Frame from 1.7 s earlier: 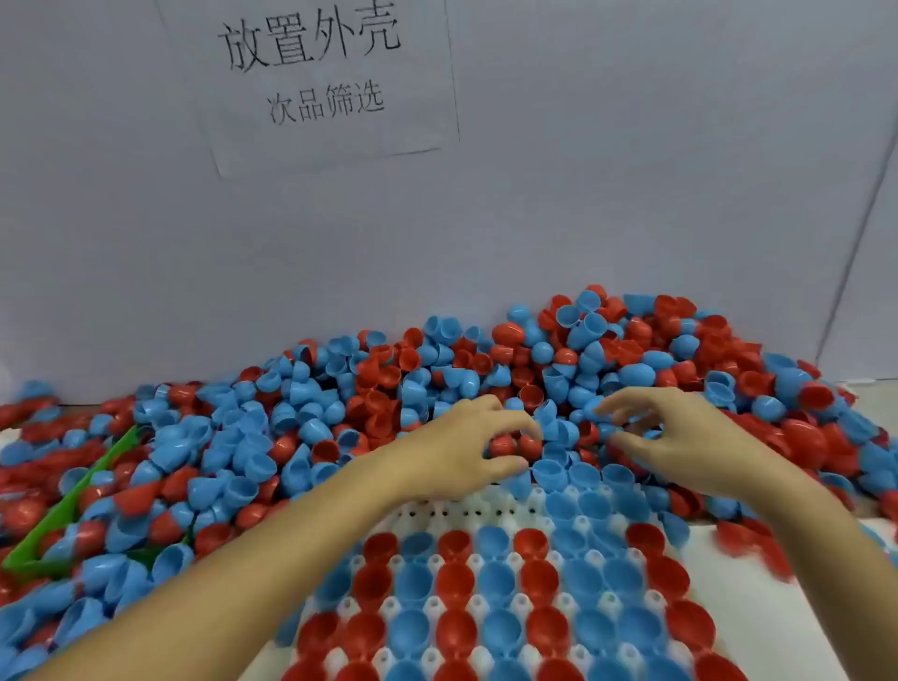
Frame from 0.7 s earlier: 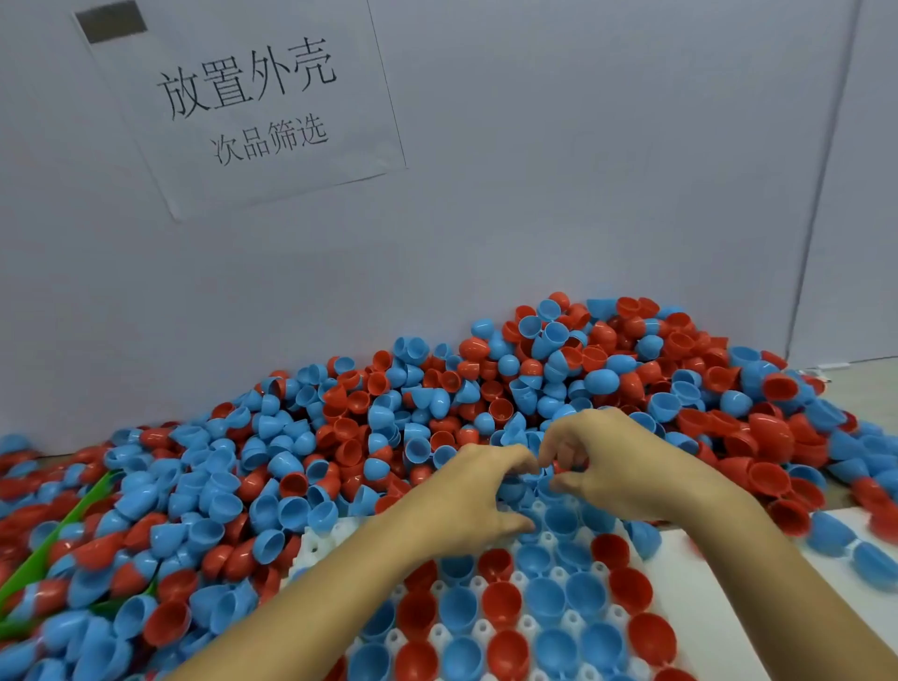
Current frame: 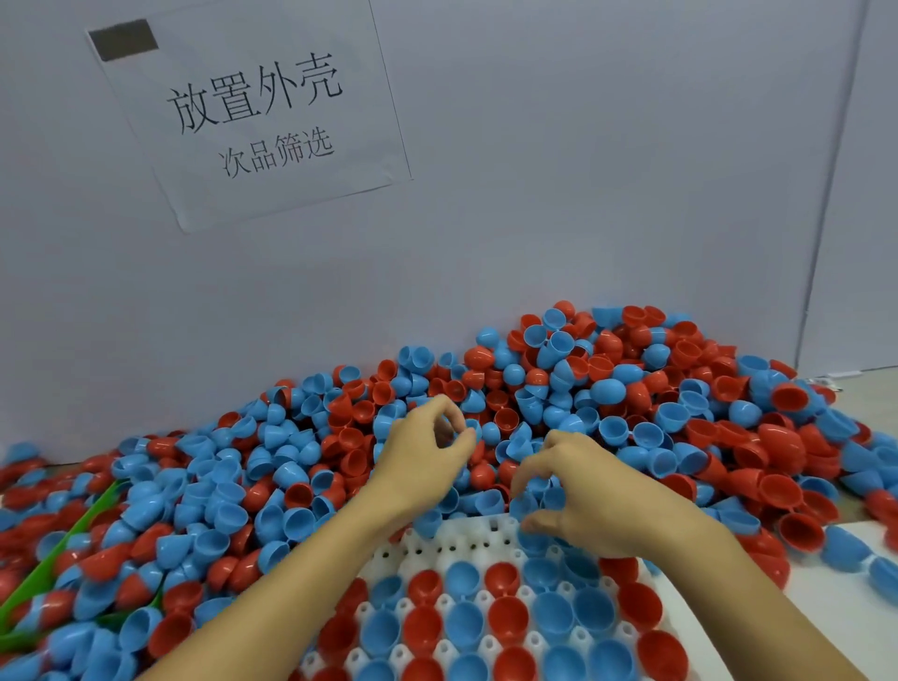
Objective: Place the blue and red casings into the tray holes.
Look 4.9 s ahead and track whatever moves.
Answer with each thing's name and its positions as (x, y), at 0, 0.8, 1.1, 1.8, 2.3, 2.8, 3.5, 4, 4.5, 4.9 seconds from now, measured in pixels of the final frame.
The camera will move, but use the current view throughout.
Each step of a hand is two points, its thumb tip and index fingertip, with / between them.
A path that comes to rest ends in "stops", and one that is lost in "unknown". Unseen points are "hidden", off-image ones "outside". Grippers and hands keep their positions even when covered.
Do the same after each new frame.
blue casing: hidden (476, 508) (495, 526) (495, 529) (495, 529) (495, 529) (495, 529) (495, 529) (495, 529) hidden
handful of blue and red casings: hidden hidden hidden hidden hidden (550, 341) (392, 361) (192, 422) (221, 430) (310, 456)
left hand: (470, 426)/(463, 437) (468, 479)/(472, 502) (481, 522)/(480, 528) (484, 483)/(521, 471) (526, 381)/(538, 353) (557, 375)/(564, 335) (426, 357)/(415, 360) (265, 422)/(232, 433) (276, 433)/(244, 444) (345, 465)/(325, 464)
right hand: (510, 524)/(507, 496) (528, 471)/(516, 450) (535, 459)/(522, 436) (571, 441)/(553, 428) (616, 414)/(607, 405) (626, 403)/(613, 384) (598, 406)/(582, 390) (526, 299)/(505, 296) (394, 496)/(364, 506) (412, 475)/(402, 474)

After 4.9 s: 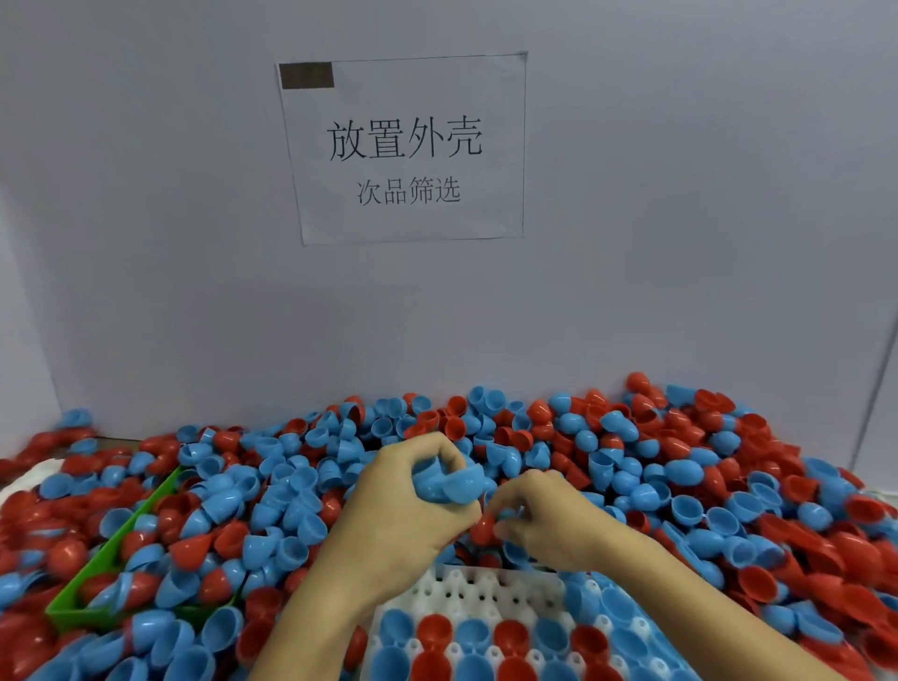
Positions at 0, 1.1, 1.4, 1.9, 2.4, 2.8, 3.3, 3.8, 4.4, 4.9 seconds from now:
handful of blue and red casings: (449, 484) (520, 511) (527, 507) (544, 530) (538, 532) (494, 491) (479, 481) (471, 477) (449, 467) (453, 475)
blue casing: hidden hidden hidden hidden (575, 557) (586, 526) (539, 581) (543, 596) (577, 600) (577, 600)
left hand: (478, 499)/(468, 496) (571, 552)/(561, 504) (599, 558)/(565, 495) (600, 576)/(578, 518) (584, 574)/(570, 524) (546, 539)/(520, 486) (523, 518)/(503, 486) (512, 511)/(497, 480) (487, 500)/(469, 468) (492, 508)/(472, 477)
right hand: (493, 518)/(480, 514) (564, 512)/(560, 541) (569, 509)/(560, 531) (560, 500)/(560, 552) (542, 538)/(545, 559) (581, 522)/(582, 521) (547, 573)/(539, 570) (531, 555)/(534, 557) (592, 553)/(601, 569) (588, 578)/(583, 579)

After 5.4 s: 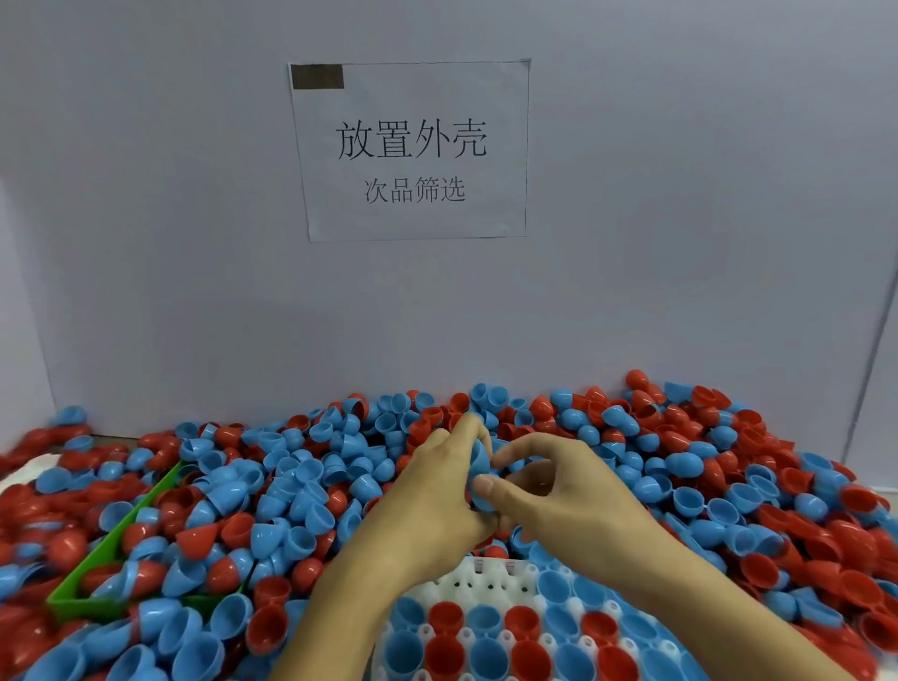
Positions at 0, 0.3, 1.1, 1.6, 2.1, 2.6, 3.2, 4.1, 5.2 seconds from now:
handful of blue and red casings: (478, 470) (464, 460) (456, 492) (407, 477) (425, 487) (466, 484) (446, 500) hidden hidden
blue casing: hidden (506, 471) (492, 493) (525, 561) (516, 574) (504, 583) stops
blue casing: hidden hidden hidden hidden hidden hidden (487, 463) (474, 566) (476, 574)
red casing: hidden hidden hidden hidden hidden hidden hidden (426, 479) (453, 481)
left hand: (506, 501)/(498, 461) (517, 489)/(484, 442) (485, 467)/(492, 474) (428, 440)/(420, 451) (455, 426)/(440, 465) (497, 490)/(488, 472) (495, 465)/(498, 443) (414, 447)/(442, 434) (446, 466)/(462, 427)
right hand: (469, 476)/(483, 462) (500, 466)/(499, 447) (492, 469)/(493, 502) (524, 548)/(517, 552) (524, 562)/(519, 555) (472, 456)/(467, 488) (486, 439)/(479, 482) (495, 564)/(490, 548) (468, 468)/(448, 464)

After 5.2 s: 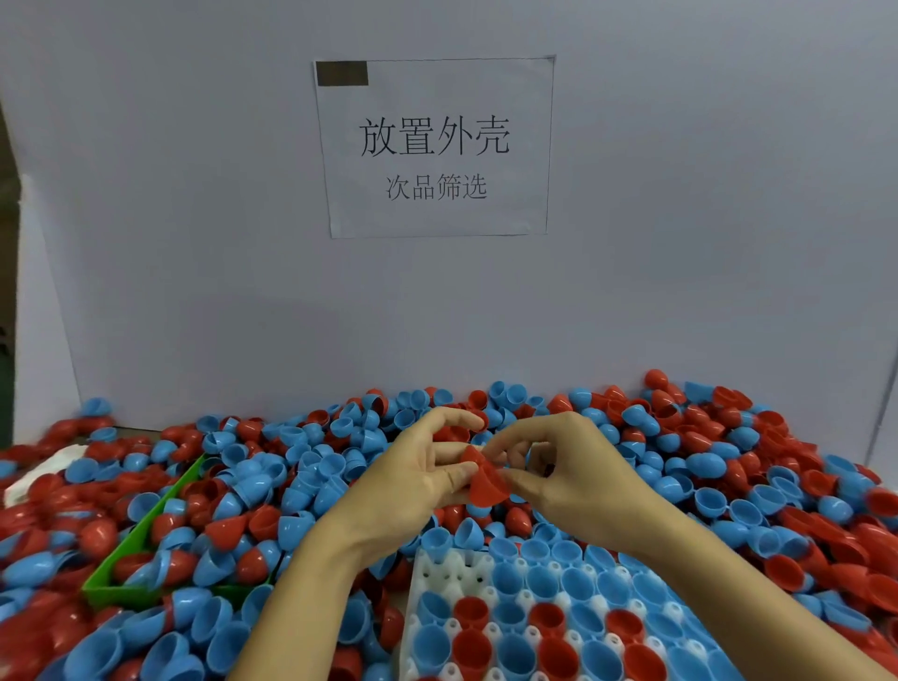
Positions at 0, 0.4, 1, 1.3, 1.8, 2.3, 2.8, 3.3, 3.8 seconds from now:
white tray filled with red and blue casings: (561, 639) (561, 639) (561, 639) (561, 639) (561, 639) (561, 639) (561, 639) (561, 639) outside
red casing: (481, 477) (490, 500) (470, 563) stops
blue casing: hidden hidden (432, 510) (383, 453) (445, 491) (436, 564) stops
left hand: (473, 463)/(489, 424) (445, 478)/(463, 460) (444, 495)/(445, 500) (364, 433)/(368, 437) (444, 445)/(441, 469) (402, 407)/(409, 427) (400, 431)/(423, 453) (376, 479)/(382, 512) (405, 619)/outside
right hand: (495, 465)/(475, 461) (492, 500)/(506, 521) (475, 535)/(472, 531) (448, 478)/(433, 451) (435, 488)/(431, 476) (452, 541)/(460, 543) (449, 541)/(459, 532) (695, 529)/(687, 561) outside

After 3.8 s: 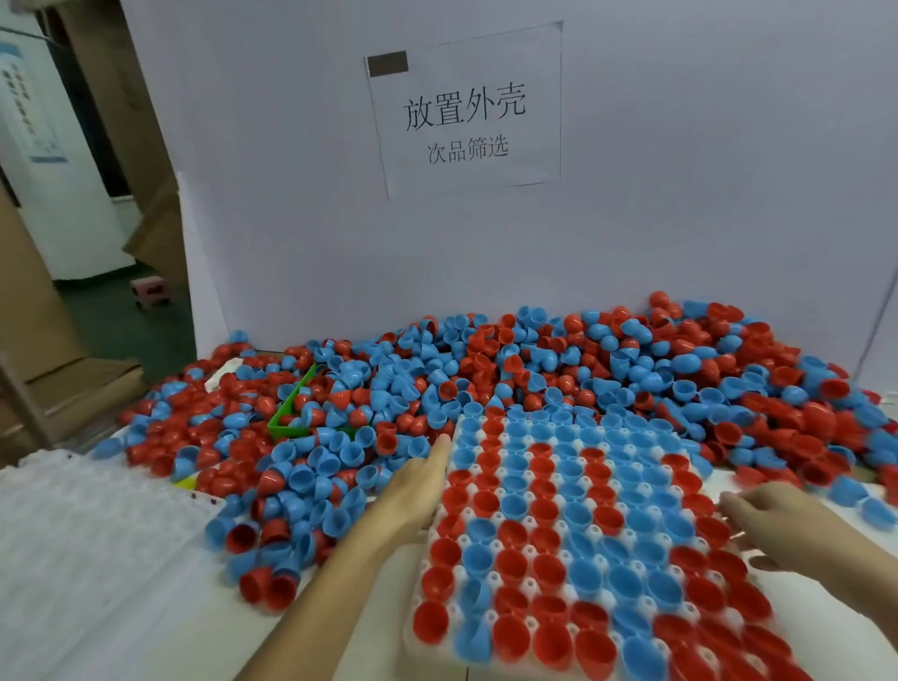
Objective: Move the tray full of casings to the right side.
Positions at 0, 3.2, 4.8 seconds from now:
white tray filled with red and blue casings: (582, 541) hidden outside

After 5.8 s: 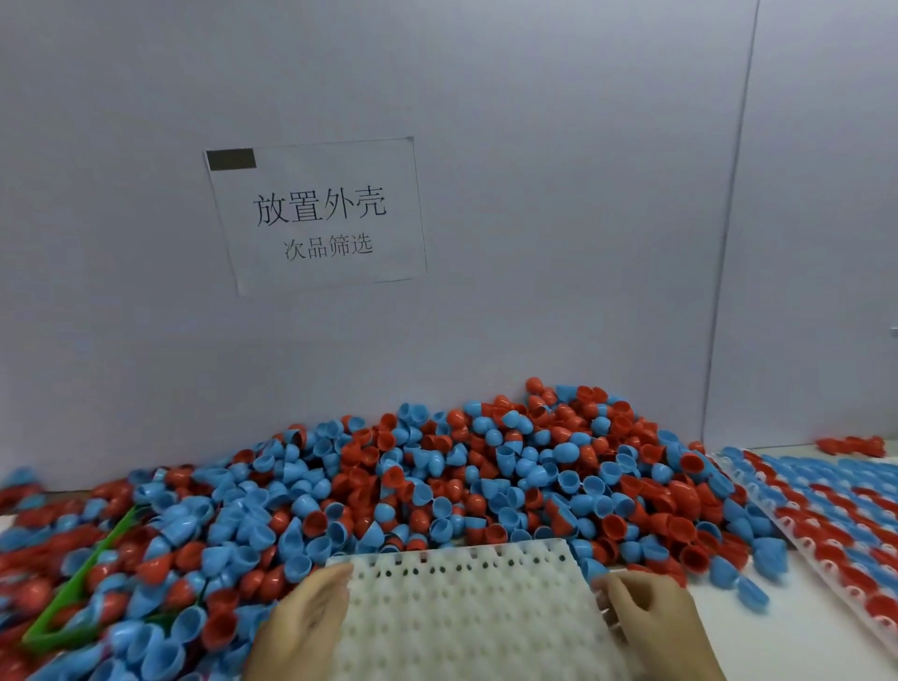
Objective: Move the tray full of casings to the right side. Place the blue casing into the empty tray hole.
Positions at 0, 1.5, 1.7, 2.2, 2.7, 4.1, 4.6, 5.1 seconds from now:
empty white tray: (470, 625) outside stops
blue hinged casing: hidden (465, 676) (405, 628) (364, 614) (399, 613) (445, 638) stops
blue hinged casing: hidden (440, 677) (381, 649) (338, 631) (381, 627) (415, 666) (359, 621) (401, 662)
left hand: (347, 588)/(359, 570) outside/(502, 625) (441, 656)/(435, 605) (393, 628)/(390, 595) (421, 624)/(415, 603) (390, 606)/(410, 611) (372, 580)/(366, 590) (415, 605)/(425, 594)
right hand: (603, 580)/(592, 600) (471, 676)/(448, 652) (501, 654)/(485, 605) (524, 615)/(509, 593) (529, 596)/(513, 587) (439, 677)/(444, 607) (450, 646)/(439, 610) (443, 639)/(436, 595)

